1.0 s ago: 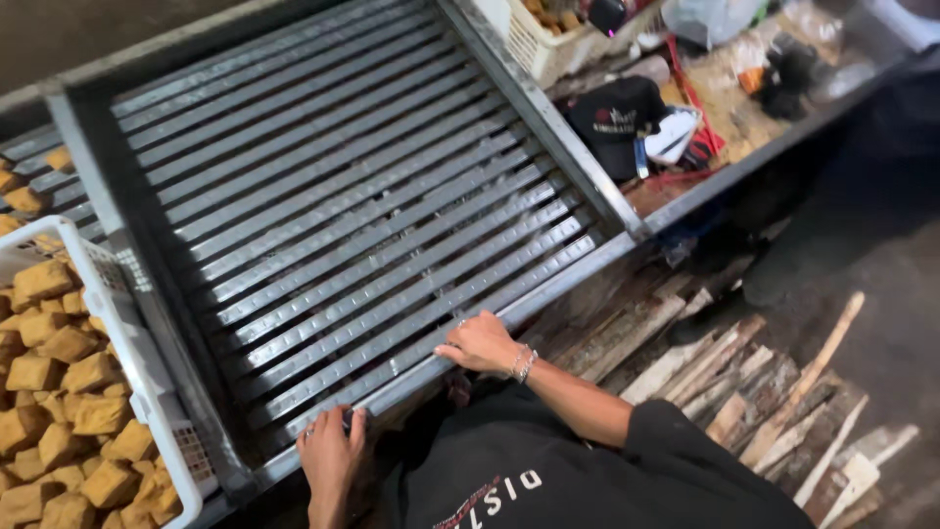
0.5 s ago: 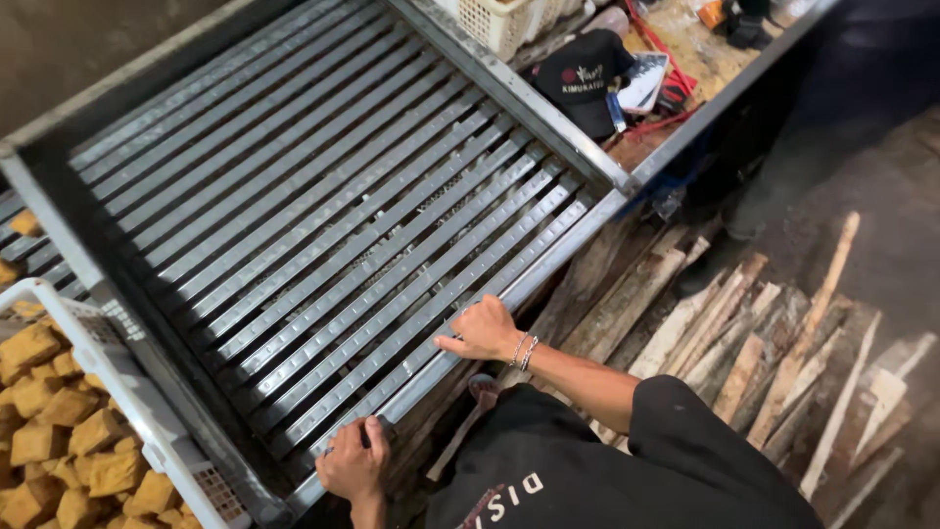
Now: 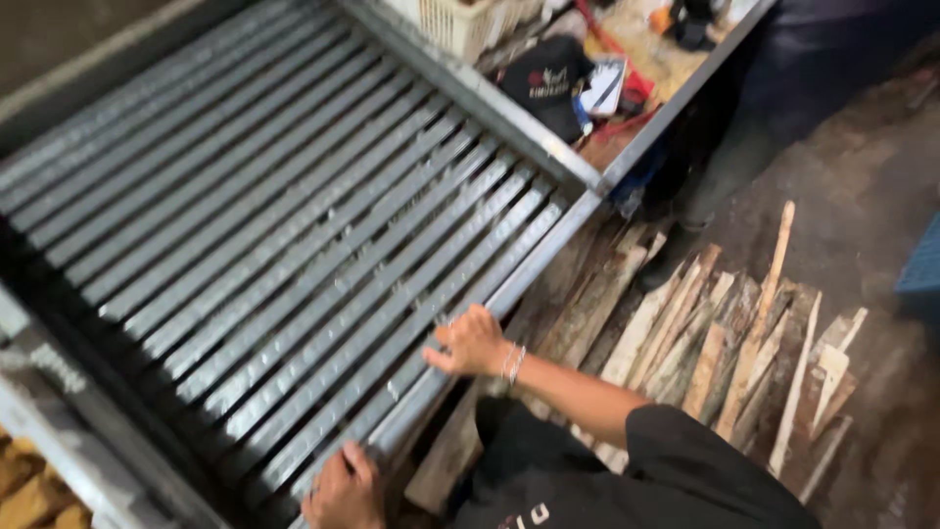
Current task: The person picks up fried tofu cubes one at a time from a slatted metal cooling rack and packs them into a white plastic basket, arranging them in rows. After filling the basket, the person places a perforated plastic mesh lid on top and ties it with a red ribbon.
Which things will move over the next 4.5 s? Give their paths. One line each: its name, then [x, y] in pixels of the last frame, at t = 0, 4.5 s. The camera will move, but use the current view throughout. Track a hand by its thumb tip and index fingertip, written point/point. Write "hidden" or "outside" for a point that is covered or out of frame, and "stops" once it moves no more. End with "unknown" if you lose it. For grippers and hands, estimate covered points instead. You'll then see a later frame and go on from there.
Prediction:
left hand: [347, 440]/[346, 460] [321, 414]/[306, 418]
right hand: [425, 357]/[453, 346] [453, 361]/[446, 351]

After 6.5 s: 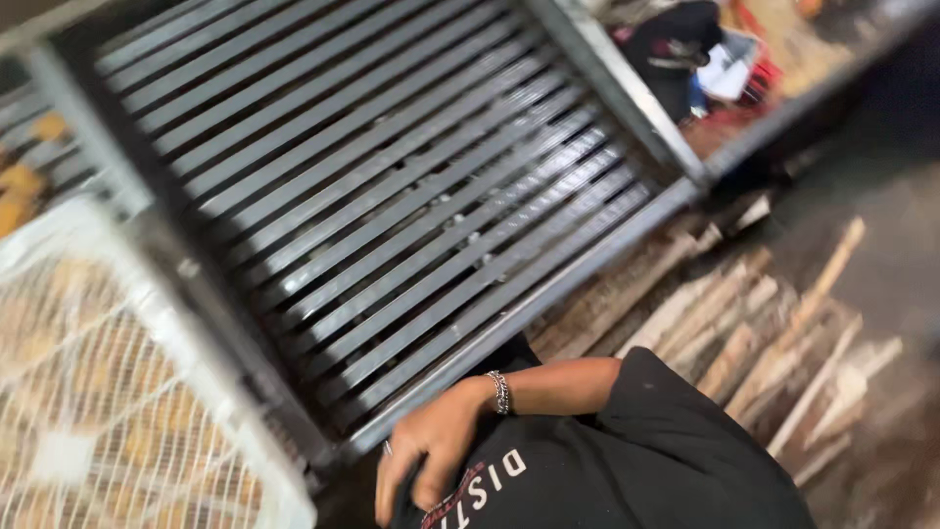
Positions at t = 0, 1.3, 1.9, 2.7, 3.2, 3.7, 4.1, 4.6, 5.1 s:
wide red plastic ribbon: [755, 37] outside outside [511, 21] [366, 177] [223, 239] [199, 460] outside outside
left hand: [134, 488]/[134, 481] [446, 333]/[455, 348] [613, 158]/[610, 144] [448, 61]/[455, 94] unknown
right hand: [419, 511]/[394, 508] [746, 22]/[749, 24] [717, 105]/[718, 98] [528, 110]/[518, 141] [466, 201]/[464, 220] [446, 205]/[443, 206] [247, 240]/[229, 232] [207, 296]/[216, 299] [251, 302]/[265, 297]

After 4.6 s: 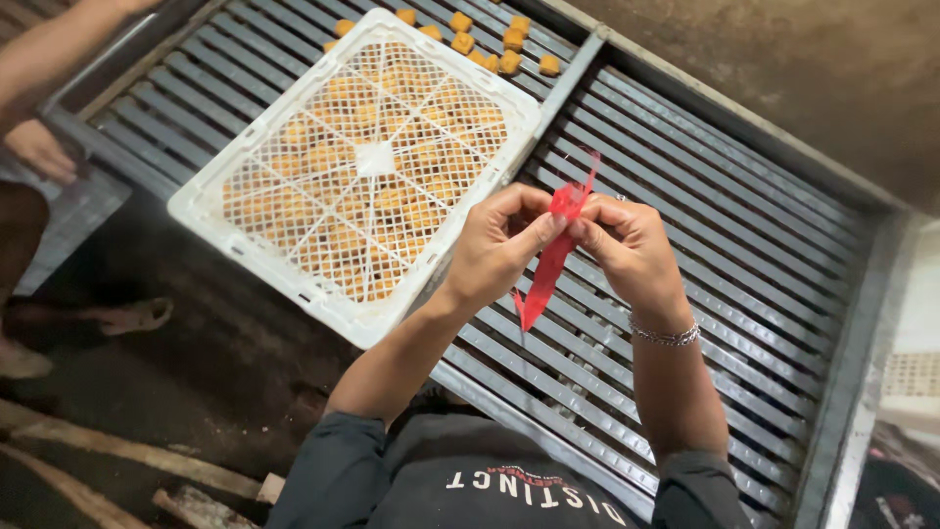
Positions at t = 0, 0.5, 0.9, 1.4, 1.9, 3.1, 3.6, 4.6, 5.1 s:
wide red plastic ribbon: [554, 253] [564, 265] [577, 277] [584, 297] [584, 298] [576, 300] [575, 304] [546, 257] [435, 311]
thin red ribbon strip: hidden hidden hidden hidden hidden hidden hidden [612, 267] [588, 268]
left hand: [559, 218]/[563, 207] [563, 233]/[574, 231] [583, 251]/[590, 254] [590, 269]/[593, 269] [590, 266]/[590, 269] [589, 274]/[594, 278] [592, 280]/[599, 274] [517, 224]/[530, 228] unknown
right hand: [571, 225]/[564, 230] [580, 255]/[580, 261] [601, 268]/[599, 270] [607, 278]/[606, 276] [614, 276]/[606, 274] [610, 282]/[603, 283] [603, 289]/[605, 285] [637, 273]/[632, 266] [654, 284]/[645, 293]

